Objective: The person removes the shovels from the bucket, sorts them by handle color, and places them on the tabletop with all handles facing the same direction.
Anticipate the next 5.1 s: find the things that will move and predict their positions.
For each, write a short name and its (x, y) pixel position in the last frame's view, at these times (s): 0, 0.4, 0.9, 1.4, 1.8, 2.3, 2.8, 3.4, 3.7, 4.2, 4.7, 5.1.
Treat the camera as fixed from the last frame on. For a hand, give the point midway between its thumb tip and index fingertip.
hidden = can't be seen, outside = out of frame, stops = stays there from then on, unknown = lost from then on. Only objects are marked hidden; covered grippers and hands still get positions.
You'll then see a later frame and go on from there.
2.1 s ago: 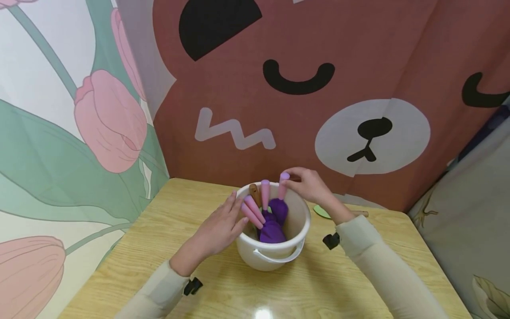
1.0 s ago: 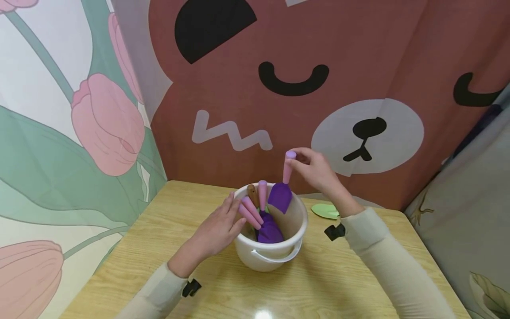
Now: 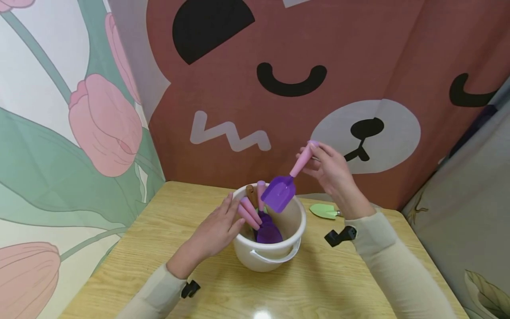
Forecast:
purple shovel with pink handle: (290, 177) (293, 177) (303, 179) (316, 180) (329, 182) (340, 186) (344, 190) (347, 198) (348, 203) (353, 209) (353, 215) (352, 221)
right hand: (311, 143) (318, 147) (332, 151) (351, 156) (366, 160) (379, 169) (383, 175) (386, 186) (386, 191) (390, 200) (390, 207) (389, 213)

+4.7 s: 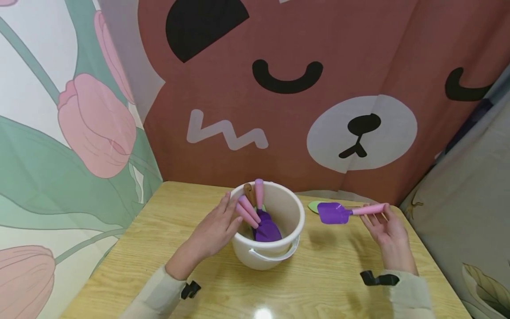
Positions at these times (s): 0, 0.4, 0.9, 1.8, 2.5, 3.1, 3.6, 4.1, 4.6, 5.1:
purple shovel with pink handle: (351, 212) (350, 218) (349, 223) (345, 232) (343, 237) stops
right hand: (387, 204) (387, 210) (385, 215) (380, 223) (376, 226) (375, 228) (375, 228) (375, 229) (377, 232) (384, 234)

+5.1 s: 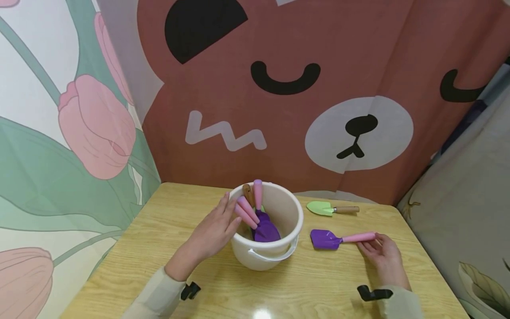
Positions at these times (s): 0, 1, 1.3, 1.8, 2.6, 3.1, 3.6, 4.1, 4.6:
right hand: (382, 233) (394, 225) (393, 222) (390, 214) (380, 205) (371, 197) (363, 187) (354, 176) (344, 168)

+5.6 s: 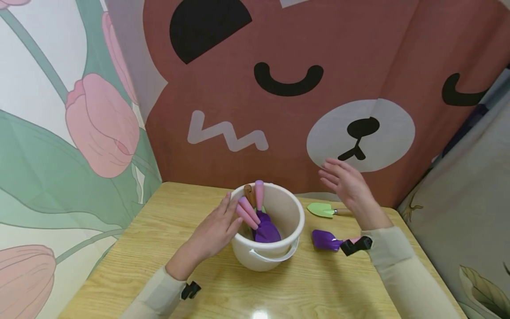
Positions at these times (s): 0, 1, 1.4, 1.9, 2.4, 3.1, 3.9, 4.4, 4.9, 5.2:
purple shovel with pink handle: (260, 208) (260, 208) (260, 208) (260, 208) (260, 208) (260, 208) (260, 207) (265, 201) (268, 186) (270, 178)
right hand: (329, 161) (304, 162) (290, 165) (277, 170) (270, 176) (262, 181) (259, 184) (266, 179) (272, 161) (275, 151)

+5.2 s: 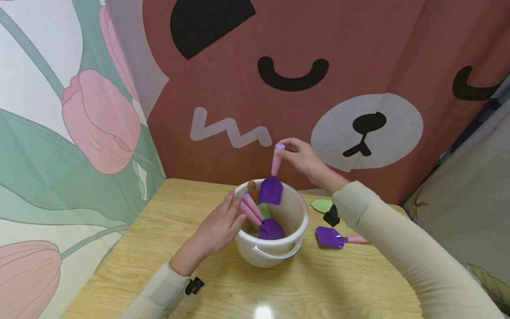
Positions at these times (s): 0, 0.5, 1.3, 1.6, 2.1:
purple shovel with pink handle: (273, 175) (280, 163) (286, 157) (296, 155) (312, 161)
right hand: (279, 148) (285, 132) (303, 120) (322, 119) (348, 130)

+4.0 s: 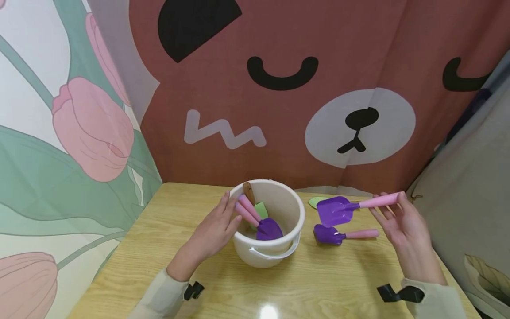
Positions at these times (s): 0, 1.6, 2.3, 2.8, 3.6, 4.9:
purple shovel with pink handle: (357, 206) hidden (352, 252) (351, 257) stops

